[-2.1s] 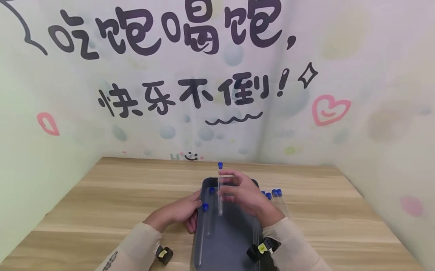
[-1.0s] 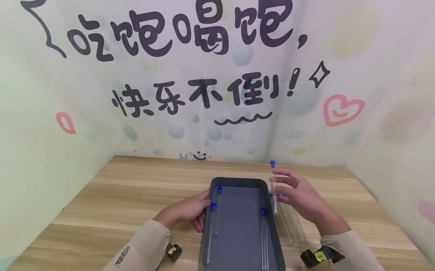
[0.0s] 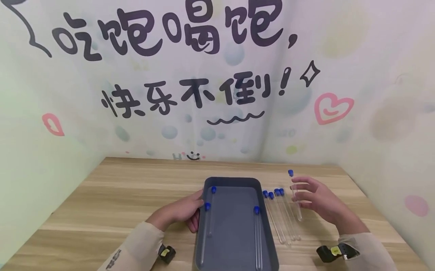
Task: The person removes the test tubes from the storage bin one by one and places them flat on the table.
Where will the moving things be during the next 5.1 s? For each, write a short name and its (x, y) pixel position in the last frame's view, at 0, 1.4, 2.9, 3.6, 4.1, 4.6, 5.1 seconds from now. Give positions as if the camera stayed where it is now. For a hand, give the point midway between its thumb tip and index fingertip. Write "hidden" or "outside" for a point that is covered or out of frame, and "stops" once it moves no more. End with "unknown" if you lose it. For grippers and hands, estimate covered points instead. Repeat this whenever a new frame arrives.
clear test tube with blue cap: (296, 196) (296, 212) (294, 215) stops
right hand: (291, 187) (292, 203) (285, 190) (251, 183) (228, 184) (218, 187) (215, 190)

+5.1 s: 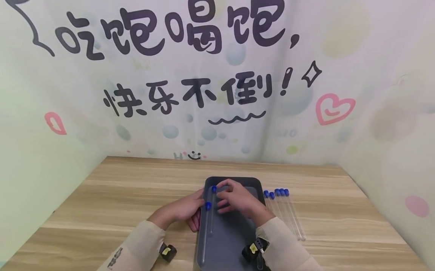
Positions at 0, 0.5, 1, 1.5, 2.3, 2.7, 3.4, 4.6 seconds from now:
clear test tube with blue cap: (212, 212) (212, 212) (212, 211) (212, 210) (212, 210) (212, 209) (214, 204) (244, 187)
right hand: (217, 190) (215, 192) (214, 194) (214, 194) (211, 195) (211, 193) (212, 191) (240, 176)

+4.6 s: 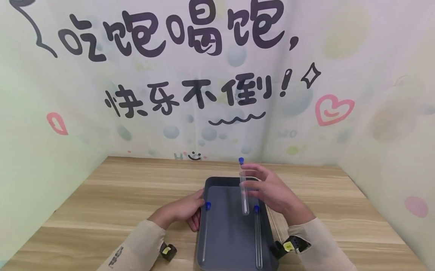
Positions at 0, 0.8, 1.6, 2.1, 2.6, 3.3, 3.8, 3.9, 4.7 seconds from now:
clear test tube with blue cap: (244, 187) (269, 190) (295, 196) (303, 200) (309, 204) (305, 213) (302, 215) stops
right hand: (240, 176) (264, 179) (291, 184) (299, 188) (301, 193) (297, 202) (295, 203) (294, 203) (296, 196)

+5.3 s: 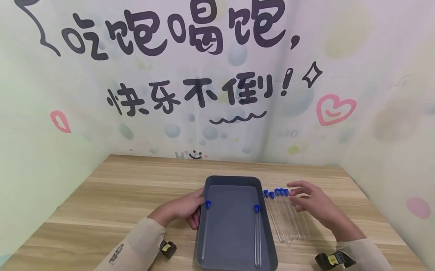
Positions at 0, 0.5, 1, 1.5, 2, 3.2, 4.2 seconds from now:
right hand: (287, 192) (268, 188) (243, 187) (221, 190) (213, 195) (211, 200) (209, 202)

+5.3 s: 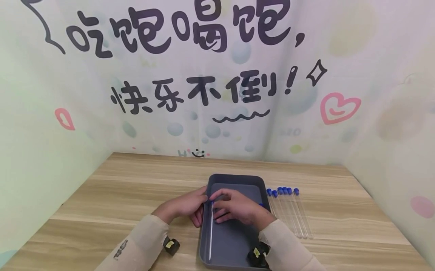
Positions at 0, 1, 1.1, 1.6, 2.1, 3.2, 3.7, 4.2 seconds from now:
clear test tube with blue cap: (211, 230) (221, 212) (221, 209) (228, 200) (252, 192) (303, 198) (310, 203) (312, 209)
right hand: (211, 201) (219, 191) (220, 189) (227, 179) (251, 172) (300, 180) (305, 187) (304, 192)

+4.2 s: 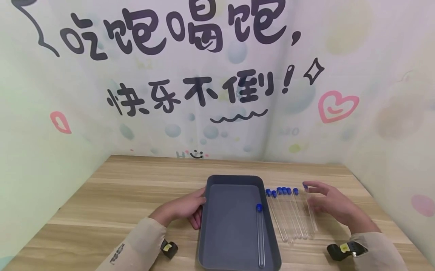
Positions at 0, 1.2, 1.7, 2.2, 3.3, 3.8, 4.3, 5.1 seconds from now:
right hand: (303, 192) (302, 195) (303, 195) (303, 193) (287, 187) (277, 189) (260, 189) (247, 191)

